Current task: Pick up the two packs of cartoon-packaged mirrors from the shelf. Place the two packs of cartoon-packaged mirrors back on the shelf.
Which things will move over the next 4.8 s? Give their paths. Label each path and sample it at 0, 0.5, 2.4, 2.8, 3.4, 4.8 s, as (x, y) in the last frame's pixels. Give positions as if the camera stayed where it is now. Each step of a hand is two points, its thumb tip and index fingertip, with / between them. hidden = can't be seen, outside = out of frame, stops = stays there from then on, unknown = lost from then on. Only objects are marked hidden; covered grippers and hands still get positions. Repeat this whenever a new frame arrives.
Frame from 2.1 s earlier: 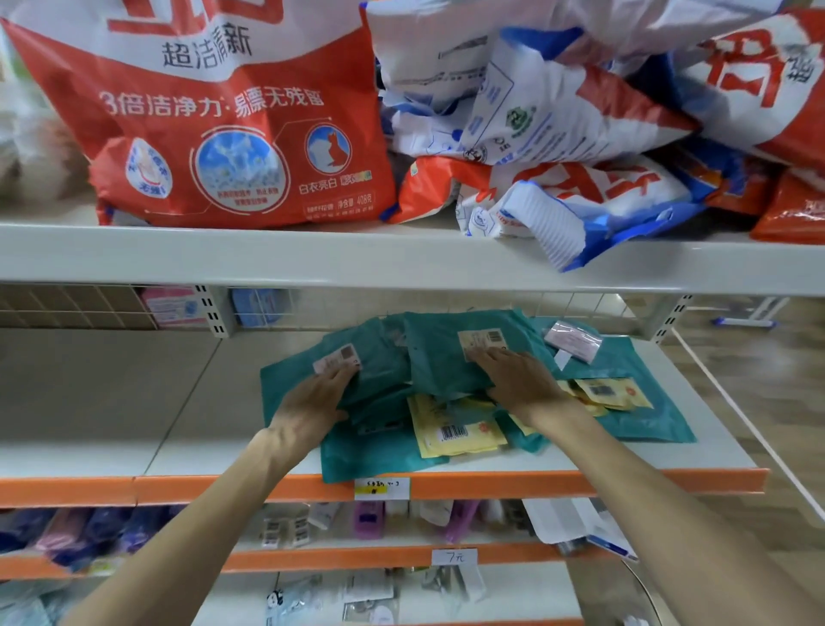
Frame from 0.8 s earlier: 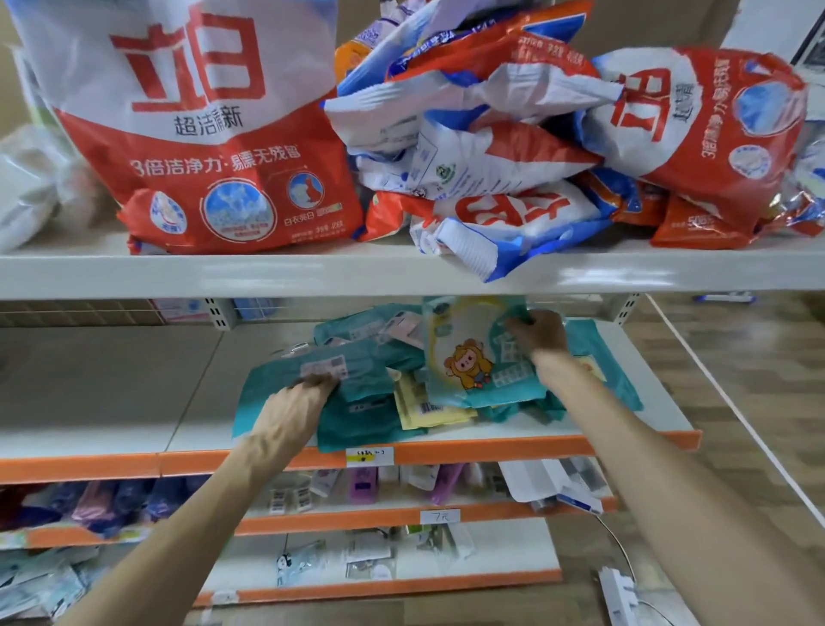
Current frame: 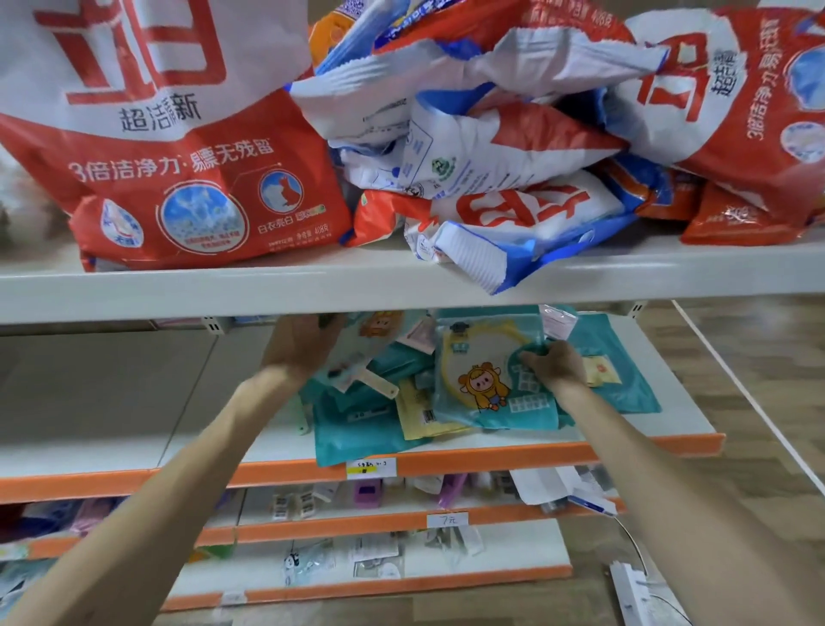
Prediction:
teal cartoon pack with orange mirror: (361, 343) (343, 394) (356, 358) (338, 371) (302, 398) outside
teal cartoon pack with yellow mirror: (494, 370) (491, 368) (492, 371) (492, 369) (503, 378) outside
left hand: (344, 309)/(338, 300) (319, 372)/(312, 376) (345, 341)/(331, 343) unknown
right hand: (521, 351)/(529, 360) (520, 350)/(529, 360) (522, 358)/(530, 368) (518, 355)/(528, 365) (533, 358)/(543, 361) outside

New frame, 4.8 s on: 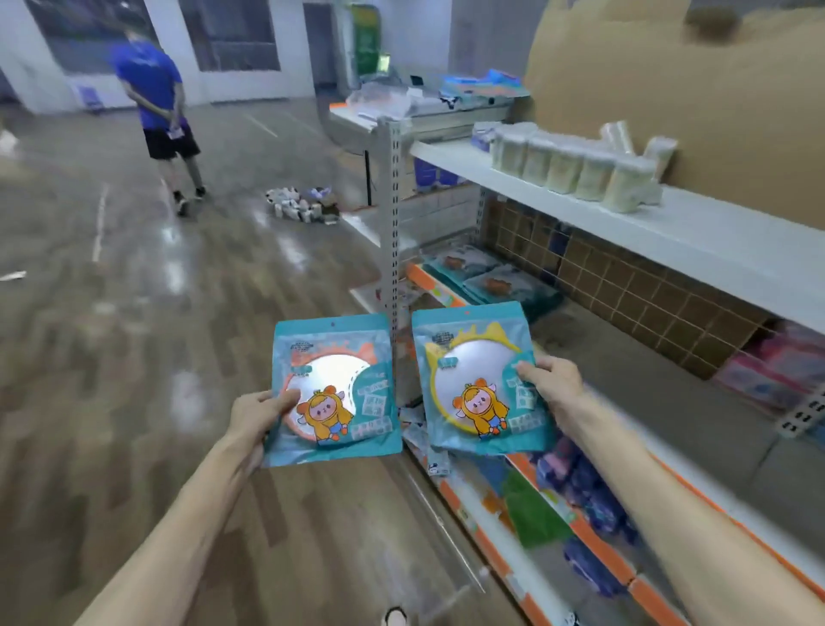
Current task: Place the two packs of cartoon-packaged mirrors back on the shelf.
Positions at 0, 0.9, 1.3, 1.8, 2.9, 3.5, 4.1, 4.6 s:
teal cartoon pack with orange mirror: (333, 390) (318, 273) (381, 287) (448, 272) (468, 272) (471, 277) (468, 260) (461, 257)
teal cartoon pack with yellow mirror: (480, 379) (423, 299) (466, 325) (525, 333) (527, 321) (527, 325) (512, 297) (516, 295)
left hand: (304, 395)/(300, 404) (293, 257)/(292, 265) (355, 260)/(354, 266) (425, 249)/(423, 252) (452, 246)/(448, 249) (452, 252)/(445, 255) (475, 237)/(486, 214) (443, 255)/(453, 231)
right hand: (517, 371)/(515, 373) (427, 271)/(430, 282) (460, 292)/(458, 298) (525, 307)/(523, 309) (532, 289)/(532, 297) (534, 295)/(536, 308) (500, 261)/(523, 257) (455, 277)/(485, 266)

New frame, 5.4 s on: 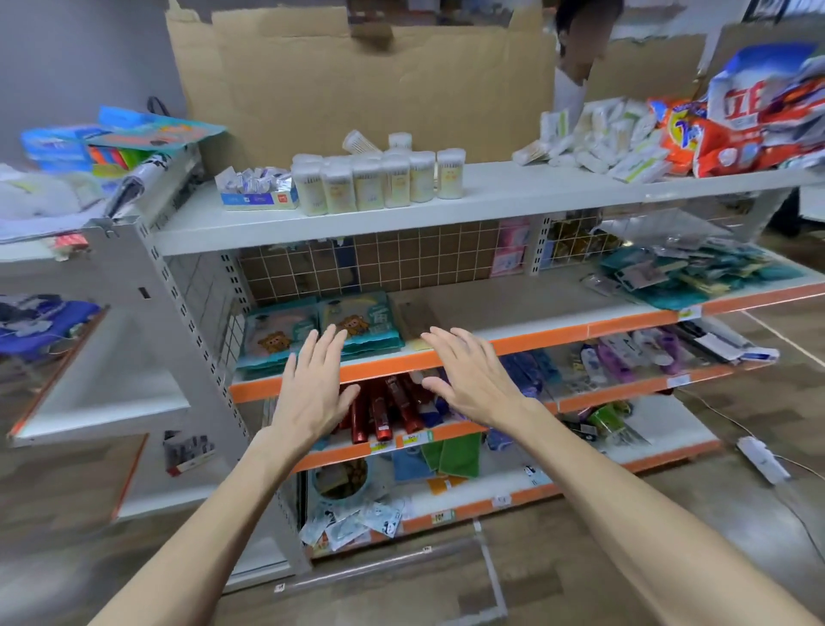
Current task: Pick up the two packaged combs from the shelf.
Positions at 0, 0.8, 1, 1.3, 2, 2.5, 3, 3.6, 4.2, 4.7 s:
left hand: (353, 385)/(339, 331) (660, 354)/(665, 299) (733, 346)/(743, 295) (758, 333)/(764, 287) (784, 259)/(782, 222) (756, 249)/(740, 224) (707, 248)/(685, 225) (681, 268)/(671, 252) (669, 285)/(651, 259) (676, 289)/(660, 255)
right hand: (425, 378)/(427, 334) (763, 374)/(782, 328) outside outside outside (821, 244)/(816, 219) (770, 251)/(759, 229) (747, 244)/(743, 228) (705, 248)/(689, 241) (713, 253)/(704, 239)

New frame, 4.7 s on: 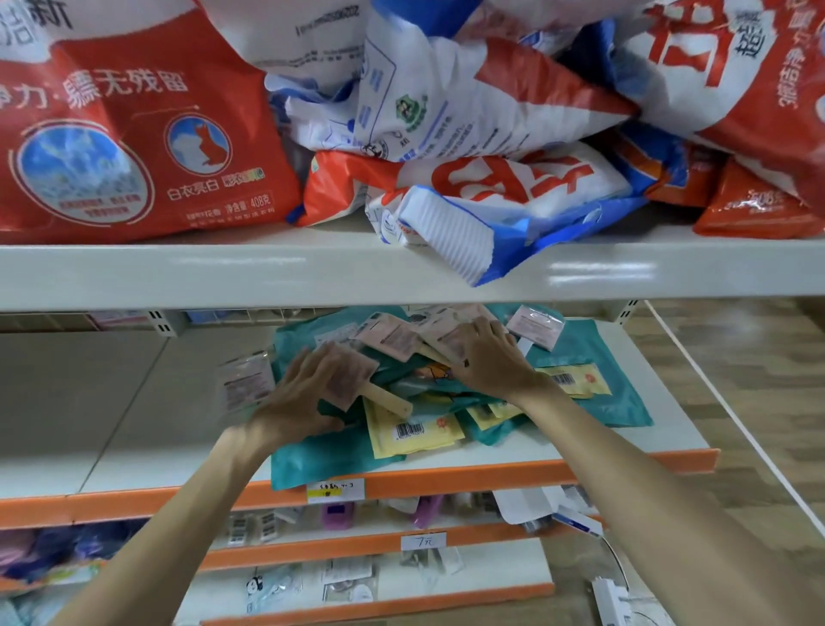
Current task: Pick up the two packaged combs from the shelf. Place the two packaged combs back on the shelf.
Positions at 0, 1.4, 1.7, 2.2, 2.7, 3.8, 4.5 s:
beige packaged comb with handle: (346, 377) (334, 358) (351, 361) (366, 381) (347, 356) outside outside
green packaged comb with handle: (449, 336) (474, 354) (472, 353) (475, 353) (476, 349) outside outside
left hand: (343, 428)/(344, 348) (330, 339)/(330, 331) (345, 328)/(334, 320) (363, 360)/(326, 380) (323, 341)/(313, 331) outside outside
right hand: (451, 362)/(459, 324) (487, 353)/(498, 366) (486, 352)/(497, 363) (492, 355)/(503, 371) (495, 347)/(492, 347) outside outside

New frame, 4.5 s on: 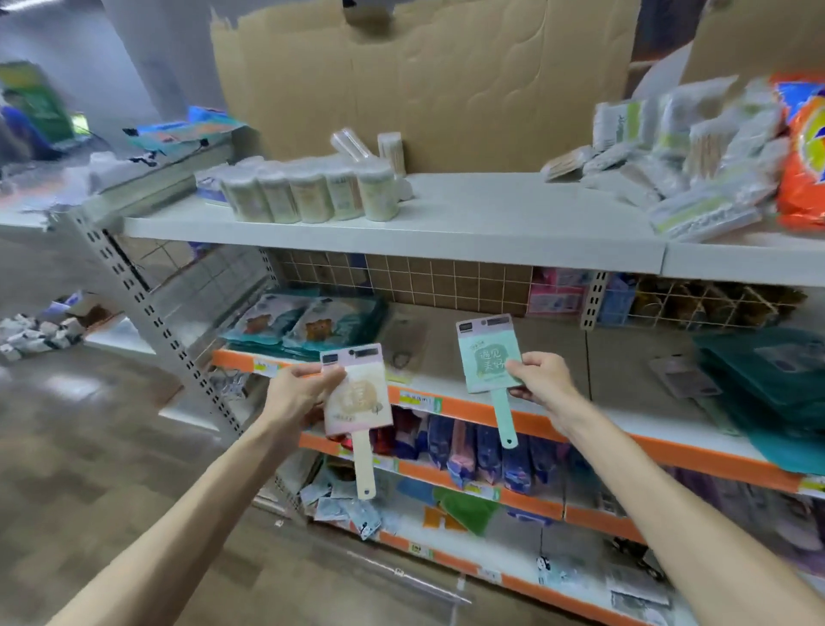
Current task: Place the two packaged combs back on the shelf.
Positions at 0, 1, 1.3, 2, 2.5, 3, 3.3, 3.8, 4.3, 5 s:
beige packaged comb with handle: (357, 392) (376, 294) (398, 296) (431, 337) (442, 343) (446, 343) (445, 342) (438, 342) hidden hidden
green packaged comb with handle: (490, 355) (465, 302) (470, 302) (480, 334) (486, 342) (492, 345) (492, 348) (460, 331) (447, 337) (445, 340)
left hand: (345, 372)/(341, 379) (366, 267)/(359, 262) (389, 276)/(386, 270) (426, 322)/(427, 322) (434, 331)/(425, 321) (444, 330)/(435, 331) (444, 352)/(438, 346) (399, 318)/(400, 306) (389, 322)/(389, 302) (409, 333)/(412, 312)
right hand: (509, 366)/(505, 372) (483, 305)/(479, 301) (483, 303)/(485, 302) (492, 339)/(488, 343) (497, 347)/(495, 350) (506, 351)/(501, 356) (502, 351)/(505, 365) (467, 331)/(474, 336) (454, 339)/(457, 348) (434, 350)/(450, 309)

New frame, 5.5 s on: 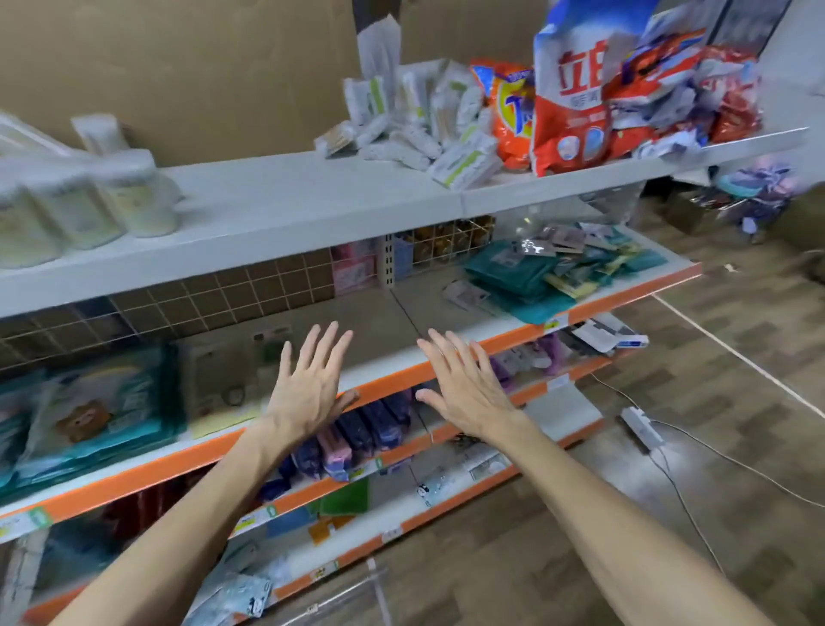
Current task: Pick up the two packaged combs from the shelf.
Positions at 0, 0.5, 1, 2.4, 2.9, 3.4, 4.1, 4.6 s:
left hand: (357, 399)/(345, 338) (550, 418)/(565, 351) (634, 317)/(637, 264) (602, 256)/(587, 223) (573, 251)/(558, 221) (554, 262)/(540, 236) (554, 268)/(551, 258) (547, 261)/(535, 253)
right hand: (418, 392)/(423, 342) (655, 415)/(665, 366) (714, 316)/(724, 272) (645, 242)/(639, 216) (621, 232)/(612, 202) (581, 252)/(572, 231) (597, 241)/(588, 238) (604, 232)/(598, 234)

